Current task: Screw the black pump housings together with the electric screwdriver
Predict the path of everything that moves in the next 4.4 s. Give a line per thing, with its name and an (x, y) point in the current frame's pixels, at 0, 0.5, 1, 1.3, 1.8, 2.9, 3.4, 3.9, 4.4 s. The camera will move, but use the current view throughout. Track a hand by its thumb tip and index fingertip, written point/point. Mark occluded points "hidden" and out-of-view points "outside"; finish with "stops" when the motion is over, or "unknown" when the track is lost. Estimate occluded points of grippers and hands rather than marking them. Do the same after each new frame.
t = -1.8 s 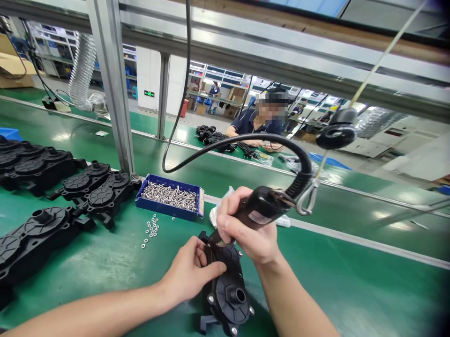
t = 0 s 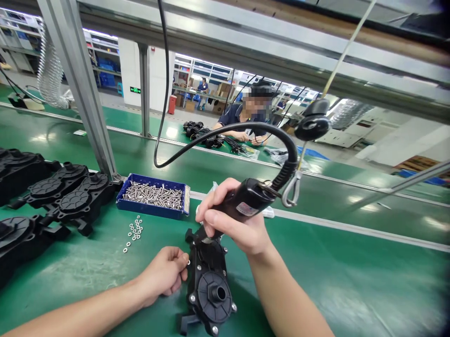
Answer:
black electric screwdriver: (236, 209) (233, 208) (269, 236) (267, 234) (259, 235) (247, 241) (256, 240) (261, 253) (230, 236)
left hand: (195, 251)/(185, 269) (203, 261)/(188, 275) (214, 286)/(197, 278) (208, 269)/(193, 278) (214, 293)/(195, 280) (213, 291)/(193, 281) (214, 292)/(191, 280) (213, 292)/(194, 280) (206, 278)/(185, 274)
right hand: (205, 216)/(217, 205) (203, 215)/(214, 207) (230, 249)/(243, 237) (225, 246)/(238, 234) (222, 253)/(236, 236) (211, 265)/(223, 242) (214, 238)/(230, 231) outside/(236, 273) (266, 246)/(217, 214)

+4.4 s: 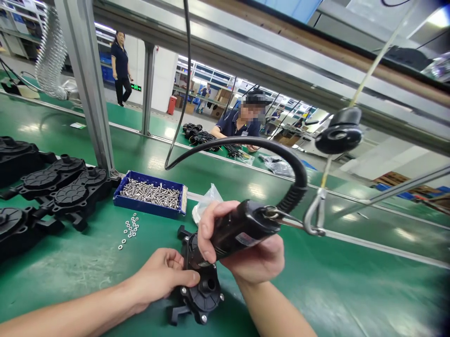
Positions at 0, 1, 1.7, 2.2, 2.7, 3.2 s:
black electric screwdriver: (233, 233) (245, 235) (246, 229) (227, 224) (227, 225) (231, 226)
black pump housing: (200, 276) (199, 276) (198, 275) (185, 268) stops
left hand: (202, 275)/(180, 272) (202, 279)/(181, 270) (201, 282)/(185, 272) stops
right hand: (267, 244)/(223, 212) (248, 244)/(228, 221) (252, 232)/(230, 216) (243, 227)/(221, 213) (263, 227)/(217, 209) (214, 232)/(218, 217)

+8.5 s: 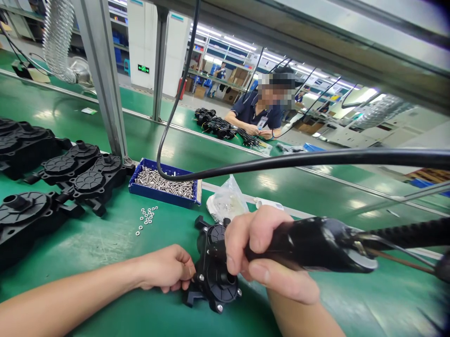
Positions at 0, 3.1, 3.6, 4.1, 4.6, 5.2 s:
black electric screwdriver: (292, 246) (270, 266) (273, 218) (275, 209) (275, 207) (273, 202)
black pump housing: (217, 268) hidden (245, 271) stops
right hand: (249, 270)/(260, 253) (222, 269)/(235, 256) (235, 211)/(251, 206) (242, 197)/(258, 193) (243, 196)/(258, 192) (244, 191)/(255, 192)

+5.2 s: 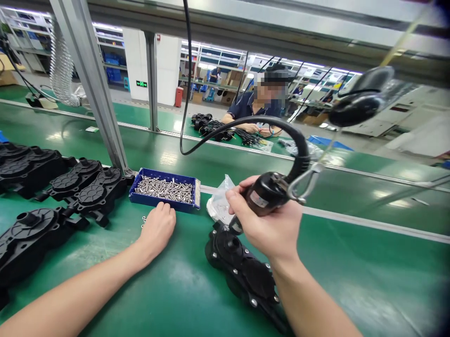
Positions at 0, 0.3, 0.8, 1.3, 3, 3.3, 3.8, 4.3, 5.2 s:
black electric screwdriver: (257, 201) (263, 198) (266, 198) (279, 201) (272, 226) (264, 223) (269, 229) (273, 236) (269, 227)
black pump housing: (241, 271) (241, 271) (241, 271) (249, 264) (246, 277) (244, 278) (244, 280) (247, 280) (232, 281)
small silver nut: hidden (205, 249) (209, 259) hidden hidden hidden hidden hidden hidden
left hand: (169, 218)/(170, 223) (201, 246)/(200, 255) (215, 258)/(207, 264) (234, 259)/(209, 259) (237, 272)/(216, 260) (237, 274)/(215, 261) (237, 274)/(215, 259) (231, 277)/(211, 262) (168, 230)/(171, 237)
right hand: (230, 193)/(240, 192) (234, 190)/(246, 187) (244, 189)/(250, 187) (256, 201)/(266, 197) (237, 237)/(248, 232) (238, 230)/(244, 222) (238, 234)/(249, 232) (247, 241)/(250, 227) (234, 214)/(250, 212)

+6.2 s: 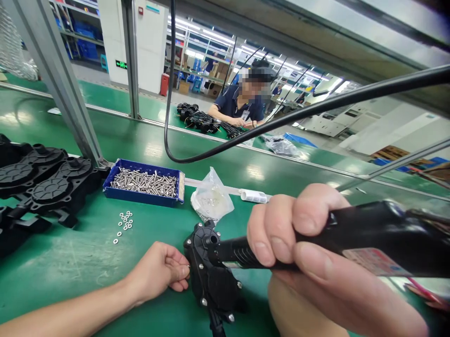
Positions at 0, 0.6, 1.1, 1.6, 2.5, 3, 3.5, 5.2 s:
black electric screwdriver: (334, 243) (338, 256) (294, 247) (281, 247) (289, 273) (294, 279) (298, 277) (302, 297)
black pump housing: (214, 274) (214, 274) (215, 275) (216, 278) (214, 291) (214, 291) (214, 291) hidden
left hand: (201, 271)/(187, 272) (197, 280)/(191, 278) (218, 307)/(197, 280) (215, 298)/(197, 278) (117, 208)/(123, 213) unknown

